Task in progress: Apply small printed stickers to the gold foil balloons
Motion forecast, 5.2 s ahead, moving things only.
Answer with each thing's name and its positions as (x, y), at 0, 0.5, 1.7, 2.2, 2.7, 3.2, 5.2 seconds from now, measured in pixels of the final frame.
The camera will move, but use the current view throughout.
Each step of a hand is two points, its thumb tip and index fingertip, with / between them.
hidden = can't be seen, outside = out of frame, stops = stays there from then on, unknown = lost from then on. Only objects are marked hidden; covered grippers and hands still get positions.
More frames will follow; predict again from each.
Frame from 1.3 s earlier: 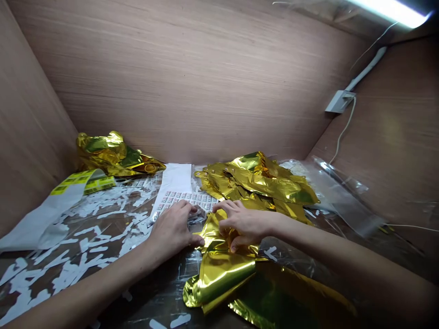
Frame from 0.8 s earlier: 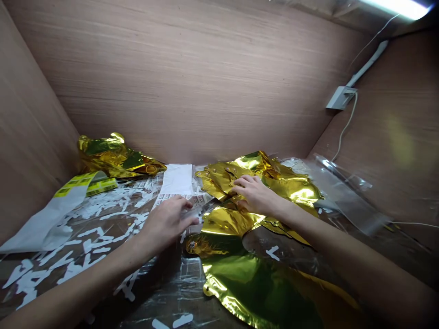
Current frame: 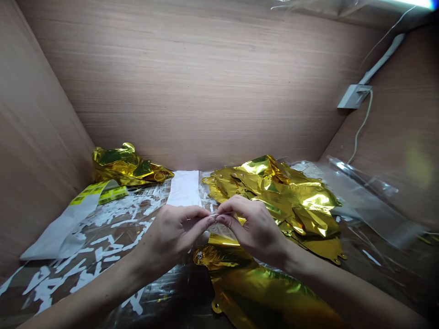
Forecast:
printed sticker sheet: (218, 228) (219, 232) (189, 193) (207, 222) (207, 223) (206, 219) (204, 205)
left hand: (213, 220)/(217, 226) (214, 223)/(213, 232) (180, 181)/(179, 186) (214, 245)/(201, 210) (207, 249)/(199, 214) (206, 251)/(195, 222) (195, 217)/(193, 216)
right hand: (219, 217)/(217, 220) (220, 217)/(220, 225) (220, 258)/(215, 261) (220, 255)/(218, 260) (221, 259)/(213, 263) (223, 240)/(223, 241) unknown

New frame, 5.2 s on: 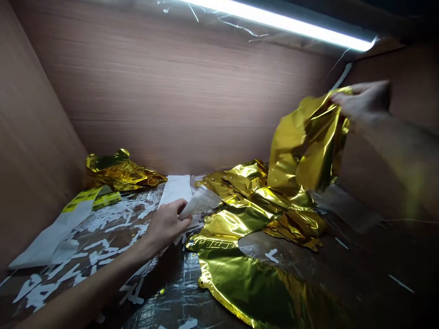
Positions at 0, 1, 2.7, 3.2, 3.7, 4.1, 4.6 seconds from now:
printed sticker sheet: (198, 205) (201, 216) (205, 238) (146, 306) (145, 322) outside (172, 323)
gold foil balloon: (247, 279) (247, 279) (247, 279) (247, 279) (247, 279) (247, 279) (226, 271)
left hand: (189, 216)/(187, 216) (205, 224)/(206, 208) (201, 212)/(197, 224) (196, 241)/(191, 244) (195, 264)/(191, 276) (202, 256)/(189, 269) (205, 260)/(197, 266)

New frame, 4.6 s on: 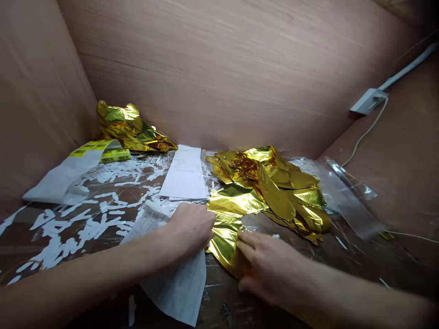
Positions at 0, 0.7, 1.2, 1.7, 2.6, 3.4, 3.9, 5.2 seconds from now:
printed sticker sheet: (175, 274) (140, 263) (149, 264) (155, 261) (173, 239) (225, 187) (223, 203) (207, 194)
gold foil balloon: (230, 242) (256, 248) (265, 242) (358, 111) (285, 167) (286, 177) stops
left hand: (210, 229)/(201, 232) (197, 237)/(200, 227) (201, 235)/(213, 221) (206, 237)/(204, 238) (212, 220)/(210, 199) (243, 213)/(240, 183) (239, 211)/(241, 186) (206, 184)/(217, 172)
right hand: (240, 274)/(238, 247) (272, 236)/(292, 229) (281, 215)/(298, 221) (411, 71)/(379, 96) (258, 172)/(249, 171) (248, 203)/(245, 202) (241, 202)/(243, 201) (254, 173)/(255, 156)

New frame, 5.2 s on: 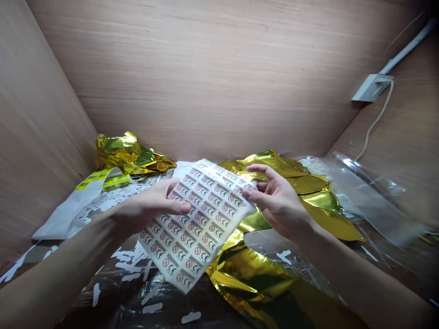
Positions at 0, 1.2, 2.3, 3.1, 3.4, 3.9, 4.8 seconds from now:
printed sticker sheet: (195, 222) (217, 181) (220, 202) (207, 245) (205, 246) (203, 250) (200, 255)
right hand: (243, 194)/(246, 171) (254, 193)/(250, 175) (252, 191)/(251, 186) (223, 223)/(222, 228) (223, 223)/(222, 228) (224, 225)/(223, 229) (224, 228)/(222, 230)

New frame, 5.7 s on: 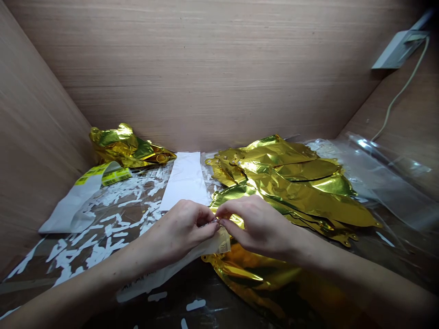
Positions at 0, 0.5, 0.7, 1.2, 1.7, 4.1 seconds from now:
printed sticker sheet: (195, 251) (171, 242) (160, 240) (206, 295) (216, 289) (183, 278)
gold foil balloon: (254, 276) (254, 276) (254, 276) (254, 276) (254, 276) (295, 184)
left hand: (218, 225)/(203, 237) (211, 216)/(191, 226) (199, 216)/(182, 223) (213, 277)/(204, 286) (212, 281)/(208, 286) (200, 251)/(192, 262)
right hand: (224, 221)/(219, 222) (228, 209)/(224, 211) (236, 209)/(235, 214) (214, 218)/(216, 224) (216, 218)/(215, 224) (280, 171)/(276, 171)

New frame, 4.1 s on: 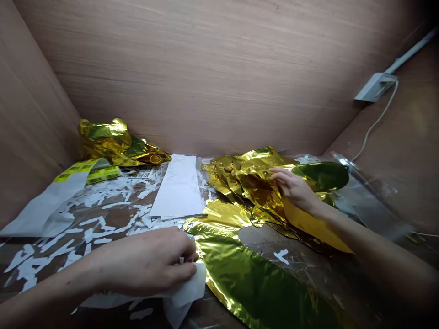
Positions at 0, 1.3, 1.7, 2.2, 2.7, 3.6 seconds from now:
printed sticker sheet: (175, 292) (172, 266) (179, 269) (166, 293) (227, 313) (236, 305)
left hand: (195, 262)/(185, 274) (205, 242)/(199, 250) (211, 244)/(201, 256) (205, 272)/(194, 278) outside outside/(222, 327)
right hand: (275, 183)/(270, 182) (222, 238)/(214, 230) (211, 241)/(210, 242) (226, 210)/(225, 209) (200, 230)/(202, 234) (203, 229)/(201, 232)

